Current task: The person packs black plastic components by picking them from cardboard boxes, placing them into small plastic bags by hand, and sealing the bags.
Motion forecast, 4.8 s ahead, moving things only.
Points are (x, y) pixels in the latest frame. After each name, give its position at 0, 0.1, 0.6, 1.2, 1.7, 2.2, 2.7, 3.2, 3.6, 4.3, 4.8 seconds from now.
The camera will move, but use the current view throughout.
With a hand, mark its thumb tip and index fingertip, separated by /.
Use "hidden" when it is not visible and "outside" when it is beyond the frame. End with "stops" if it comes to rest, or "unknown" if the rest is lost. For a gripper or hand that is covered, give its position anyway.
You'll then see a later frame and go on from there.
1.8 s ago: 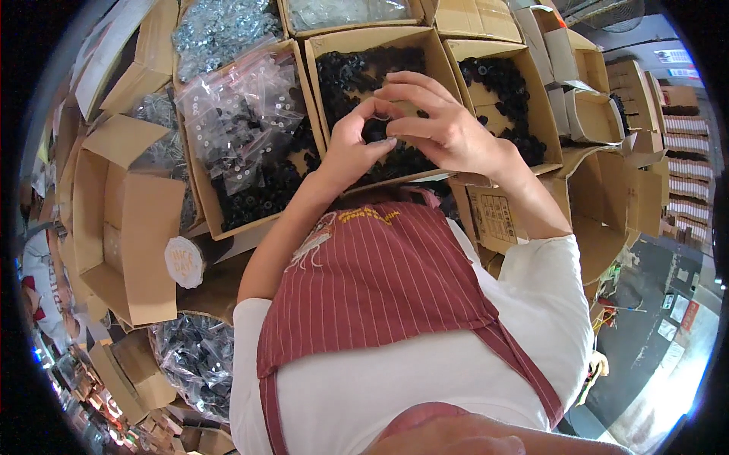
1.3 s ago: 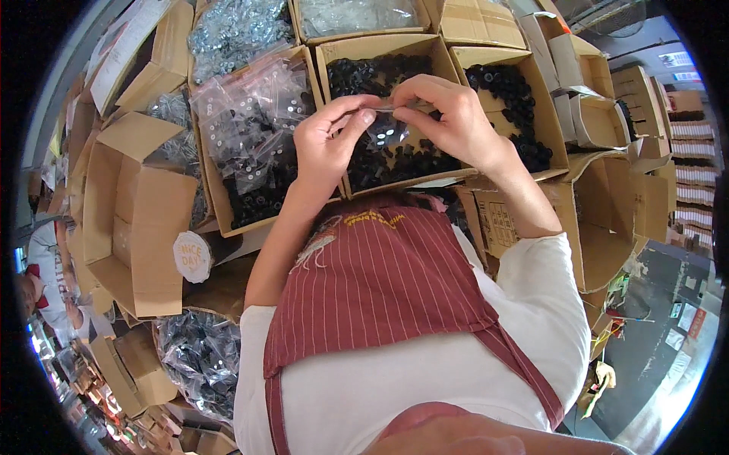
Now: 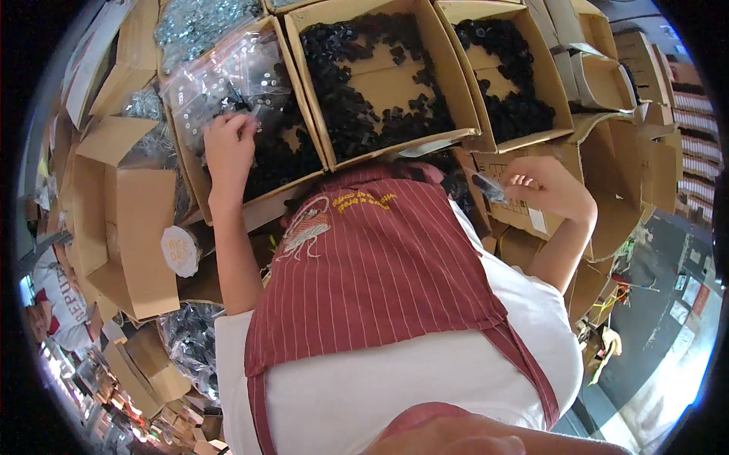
small clear zip bag: (490, 188) (476, 194) hidden hidden hidden hidden hidden hidden hidden hidden hidden
small clear zip bag: (248, 114) (263, 110) (312, 132) (299, 115) (306, 119) (310, 125) (316, 121) (348, 112) (356, 112) (374, 92) (352, 95)
handful of black plastic pieces: hidden hidden hidden hidden hidden (381, 82) (387, 80) (410, 79) (400, 68) (371, 77) hidden
left hand: (255, 125)/(248, 116) (258, 116)/(254, 113) (338, 125)/(298, 129) (293, 91)/(292, 70) (274, 88)/(295, 65) (325, 114)/(319, 91) (338, 109)/(331, 88) (371, 117)/(368, 96) (378, 119)/(375, 99) (407, 99)/(397, 71) (376, 99)/(370, 73)
right hand: (513, 194)/(510, 185) (505, 190)/(502, 174) (354, 129)/(318, 125) (362, 74)/(355, 56) (371, 132)/(358, 101) (382, 73)/(372, 77) (401, 60)/(380, 65) (410, 51)/(395, 69) (411, 57)/(386, 58) (389, 83)/(349, 52) (426, 79)/(424, 69)

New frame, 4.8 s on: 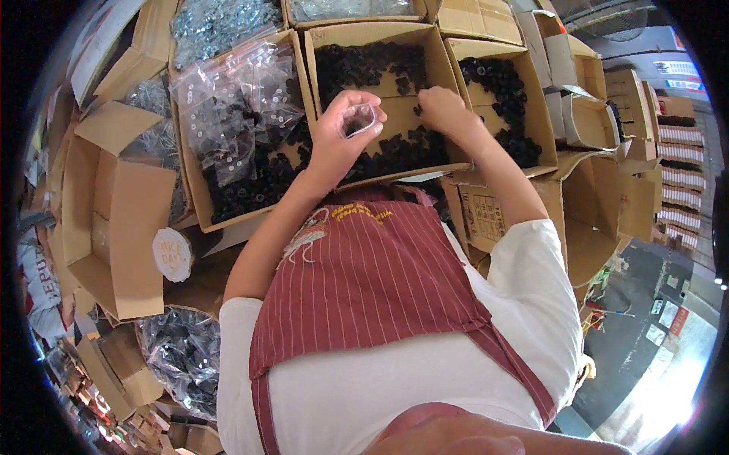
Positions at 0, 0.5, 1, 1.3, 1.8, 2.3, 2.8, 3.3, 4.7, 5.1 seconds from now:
handful of black plastic pieces: hidden (408, 88) (407, 93) (401, 94) (366, 124) (365, 123) hidden hidden hidden hidden
handful of round black plastic caps: hidden hidden hidden hidden hidden hidden hidden (474, 117) (360, 126) (363, 127)
left hand: (380, 127)/(377, 101) (376, 123)/(373, 103) (379, 126)/(377, 104) (384, 127)/(382, 107) (387, 130)/(384, 110) (385, 133)/(381, 106) (368, 127)/(367, 105) (362, 124)/(364, 108) (389, 132)/(383, 104) (386, 134)/(377, 99)
right hand: (423, 109)/(421, 99) (407, 87)/(403, 79) (409, 91)/(404, 85) (393, 92)/(380, 86) (390, 113)/(360, 113) (389, 110)/(351, 101) (454, 117)/(468, 101) (470, 106)/(464, 99) (372, 92)/(345, 93) (369, 80)/(337, 86)

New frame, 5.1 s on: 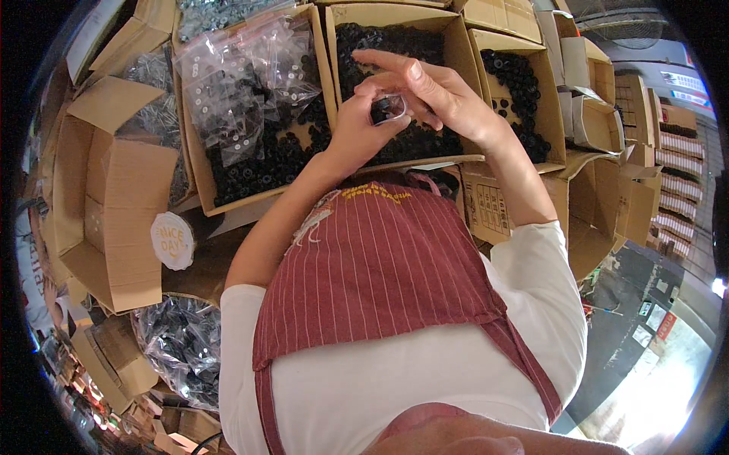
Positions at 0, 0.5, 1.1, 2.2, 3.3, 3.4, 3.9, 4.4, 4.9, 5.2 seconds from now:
small clear zip bag: (387, 109) (387, 110) (377, 109) (385, 120) (398, 100) (401, 102) (402, 97) (393, 133) (407, 143) (500, 202)
left hand: (406, 120)/(399, 83) (408, 118)/(405, 91) (398, 114)/(398, 95) (402, 120)/(401, 94) (406, 125)/(406, 76) (413, 127)/(409, 83) (392, 104)/(392, 83) (381, 107)/(379, 105) (373, 105)/(374, 105) (274, 70)/(250, 58)
right hand: (409, 64)/(365, 67) (466, 51)/(406, 41) (486, 98)/(487, 91) (412, 123)/(403, 99) (430, 102)/(427, 93) (434, 96)/(432, 85) (424, 99)/(425, 89) (397, 117)/(401, 102) (443, 157)/(456, 154) (520, 218)/(524, 213)

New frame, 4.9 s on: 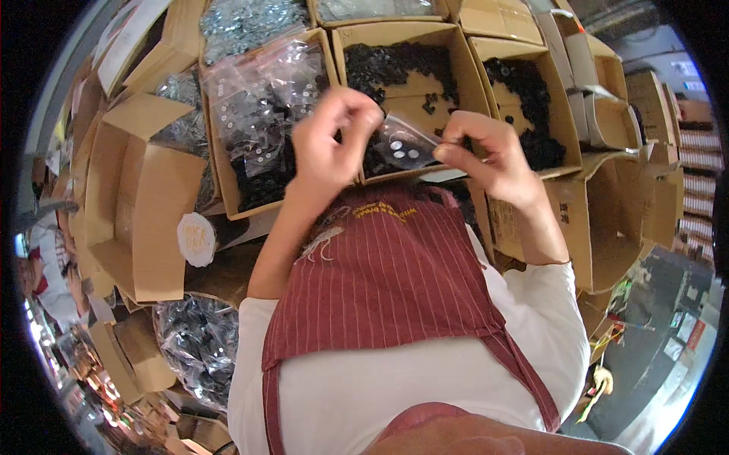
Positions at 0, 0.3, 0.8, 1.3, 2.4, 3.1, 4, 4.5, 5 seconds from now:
small clear zip bag: (404, 144) (509, 203) hidden hidden hidden hidden hidden hidden hidden
small clear zip bag: hidden (278, 88) (370, 122) (373, 106) (352, 82) (376, 96) (345, 84) stops
handful of black plastic pieces: hidden hidden hidden hidden (413, 73) (391, 71) hidden hidden hidden
left hand: (370, 112)/(372, 112) (291, 90)/(269, 80) (384, 116)/(350, 112) (394, 114)/(373, 79) (379, 84)/(368, 71) (398, 105)/(391, 86) (369, 82)/(362, 68) stops
right hand: (440, 155)/(453, 151) (530, 217)/(535, 212) (446, 140)/(432, 113) (425, 132)/(389, 124) (410, 81)/(409, 73) (396, 74)/(386, 66) (411, 96)/(395, 78) (415, 103)/(410, 86) (411, 113)/(410, 98)

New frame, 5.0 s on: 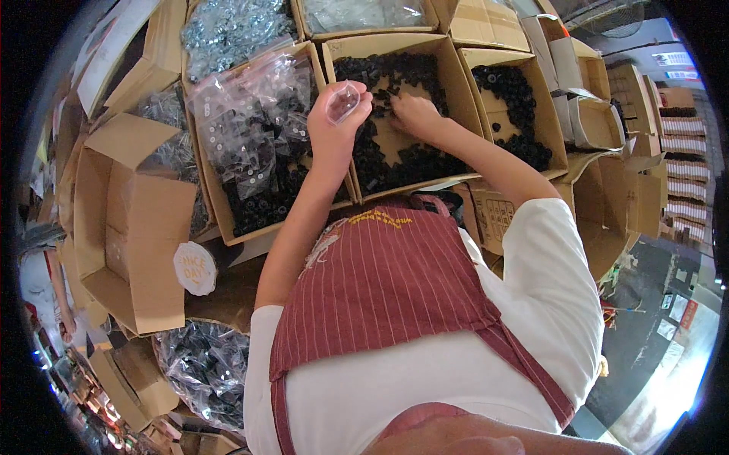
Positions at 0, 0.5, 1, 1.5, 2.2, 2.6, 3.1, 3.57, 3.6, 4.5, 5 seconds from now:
small clear zip bag: (343, 104) (341, 103) (344, 101) (373, 116) (372, 116) (370, 117) (366, 119) (363, 119) (362, 118) (365, 124) (368, 124)
handful of black plastic pieces: hidden (390, 113) (382, 96) (381, 106) (369, 120) hidden hidden hidden hidden hidden hidden
left hand: (368, 103)/(358, 88) (364, 100)/(355, 85) (366, 99)/(358, 84) (390, 122)/(383, 106) (396, 124)/(390, 109) (392, 121)/(388, 110) (385, 122)/(384, 109) (381, 120)/(379, 109) (380, 120)/(377, 109) (381, 123)/(381, 112) (385, 125)/(387, 113)
right hand: (399, 123)/(397, 109) (393, 124)/(393, 106) (387, 103)/(392, 101) (399, 110)/(385, 87) (473, 75)/(496, 44) (471, 110)/(469, 90) (467, 110)/(466, 88) (517, 88)/(497, 87) (518, 88)/(496, 87) (518, 115)/(499, 87) (523, 85)/(510, 90)

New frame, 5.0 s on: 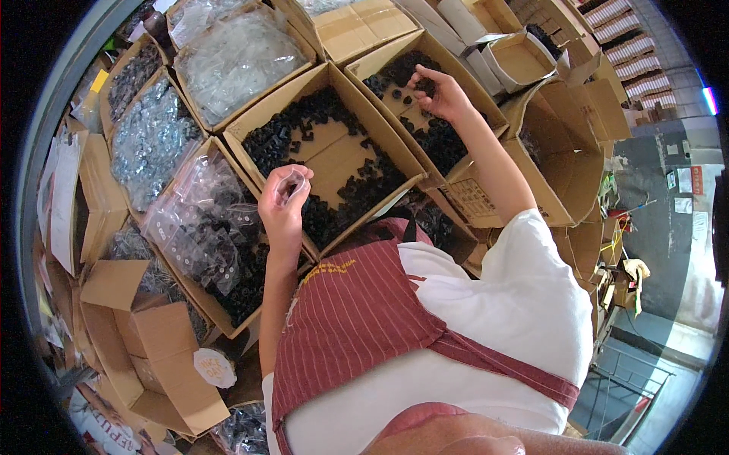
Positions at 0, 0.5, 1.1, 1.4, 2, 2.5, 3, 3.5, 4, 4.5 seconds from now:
small clear zip bag: (292, 189) (287, 189) (285, 188) (283, 185) (309, 182) (317, 175) (316, 177) (307, 198) (308, 207) (337, 219)
handful of round black plastic caps: (425, 86) (402, 86) (334, 132) (326, 149) (316, 141) (305, 184) (315, 177) hidden hidden hidden
left hand: (306, 182)/(303, 170) (299, 182)/(297, 173) (295, 178)/(292, 167) (294, 177)/(288, 164) (325, 183)/(316, 166) (338, 178)/(326, 158) (336, 179)/(317, 153) (329, 201)/(316, 167) (287, 195)/(288, 191) (316, 214)/(315, 213)
right hand: (422, 66)/(413, 78) (391, 73)/(389, 79) (347, 91)/(300, 105) (356, 148)/(291, 129) (322, 105)/(296, 118) (295, 143)/(277, 148) (292, 142)/(272, 142) (330, 185)/(318, 184) (312, 182)/(308, 167) (368, 200)/(362, 192)

